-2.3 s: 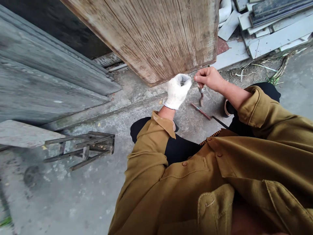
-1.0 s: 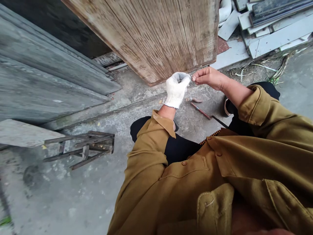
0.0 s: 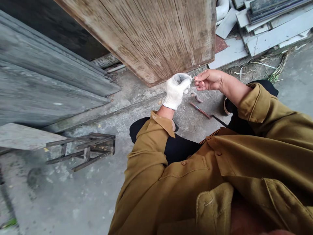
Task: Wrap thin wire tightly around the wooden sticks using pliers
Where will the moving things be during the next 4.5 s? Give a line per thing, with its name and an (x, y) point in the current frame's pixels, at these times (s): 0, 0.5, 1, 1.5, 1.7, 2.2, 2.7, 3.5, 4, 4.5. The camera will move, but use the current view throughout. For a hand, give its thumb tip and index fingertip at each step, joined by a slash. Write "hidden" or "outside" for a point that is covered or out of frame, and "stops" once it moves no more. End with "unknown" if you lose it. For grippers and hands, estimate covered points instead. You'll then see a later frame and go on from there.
bent wooden stick with wire binding: (197, 97) (208, 101) (195, 96) (198, 104) (202, 101) (202, 96) (200, 105) stops
thin metal wire: (193, 81) (190, 78) (190, 77) (189, 77) (189, 78) (192, 79) (191, 79) (192, 81) (193, 89) (197, 94)
left hand: (193, 77)/(189, 79) (190, 75)/(186, 78) (190, 74)/(185, 77) (188, 73)/(185, 76) (189, 73)/(185, 77) (189, 76)/(186, 77) (189, 77)/(187, 79) (191, 83)/(190, 81) (194, 84)/(191, 93) (199, 92)/(196, 98)
right hand: (189, 79)/(196, 80) (191, 78)/(191, 77) (191, 78)/(192, 80) (189, 80)/(191, 79) (191, 78)/(190, 79) (191, 79)/(195, 79) (188, 79)/(193, 78) (185, 85)/(197, 85) (193, 94)/(196, 92) (199, 96)/(200, 96)

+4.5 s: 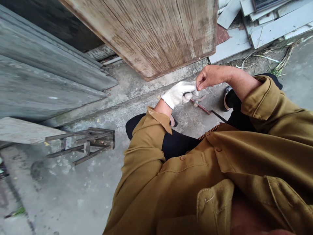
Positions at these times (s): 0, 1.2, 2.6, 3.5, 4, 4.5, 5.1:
left hand: (198, 86)/(195, 93) (197, 89)/(196, 97) (195, 90)/(196, 97) (199, 97)/(197, 98) (195, 88)/(194, 95) (195, 91)/(196, 96) (193, 86)/(194, 93)

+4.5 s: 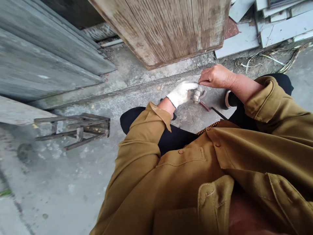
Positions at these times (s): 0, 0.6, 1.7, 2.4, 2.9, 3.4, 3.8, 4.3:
left hand: (199, 85)/(199, 90) (197, 80)/(197, 87) (195, 84)/(195, 85) (198, 87)/(200, 93) (198, 88)/(197, 88) (195, 90)/(196, 89) (191, 88)/(194, 87) (195, 86)/(195, 87)

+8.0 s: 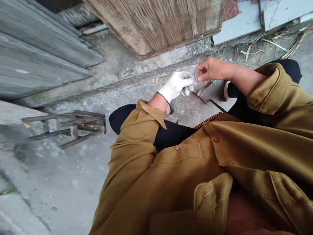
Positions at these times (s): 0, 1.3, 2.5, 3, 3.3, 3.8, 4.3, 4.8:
bent wooden stick with wire binding: (203, 88) (211, 90) hidden (206, 83) (215, 65) outside outside outside
thin metal wire: (195, 80) (194, 72) (194, 92) (194, 93) hidden hidden hidden hidden
left hand: (196, 82)/(194, 82) (188, 81)/(192, 82) (191, 96)/(191, 99) (188, 97)/(189, 100) (169, 94)/(171, 96) (156, 78)/(157, 72) (176, 8)/(187, 4) (171, 16)/(176, 24)
right hand: (198, 82)/(196, 80) (195, 66)/(195, 74) unknown

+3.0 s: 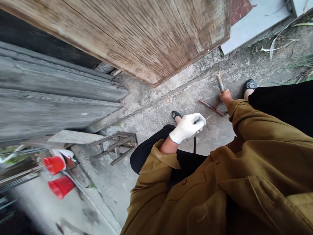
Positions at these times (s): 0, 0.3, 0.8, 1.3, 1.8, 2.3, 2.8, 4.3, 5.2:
bent wooden stick with wire binding: (223, 90) (230, 75) outside (194, 40) (181, 43) (185, 58) (186, 40) (187, 57) (177, 92)
thin metal wire: (208, 117) hidden hidden hidden hidden (186, 77) (185, 72) (186, 91) (181, 89)
left hand: (202, 124)/(204, 125) (183, 126)/(184, 127) (168, 111)/(169, 103) (167, 97)/(181, 75) (170, 71)/(176, 74) (176, 78)/(182, 81) (177, 75)/(182, 79) (179, 96)/(187, 97) (160, 93)/(152, 71)

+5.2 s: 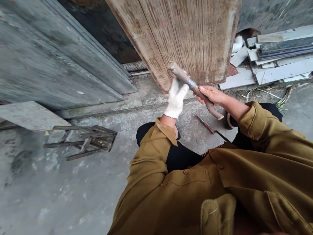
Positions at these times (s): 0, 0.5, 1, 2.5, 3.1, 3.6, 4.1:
thin metal wire: (197, 89) (195, 89) (198, 86) (187, 88) stops
left hand: (188, 85)/(185, 75) (194, 87)/(190, 79) unknown
right hand: (196, 83)/(197, 95) (192, 91)/(197, 94) (196, 86)/(200, 87) (194, 96)/(196, 94) (194, 96)/(196, 93) (196, 94)/(197, 92) (192, 93)/(198, 96)

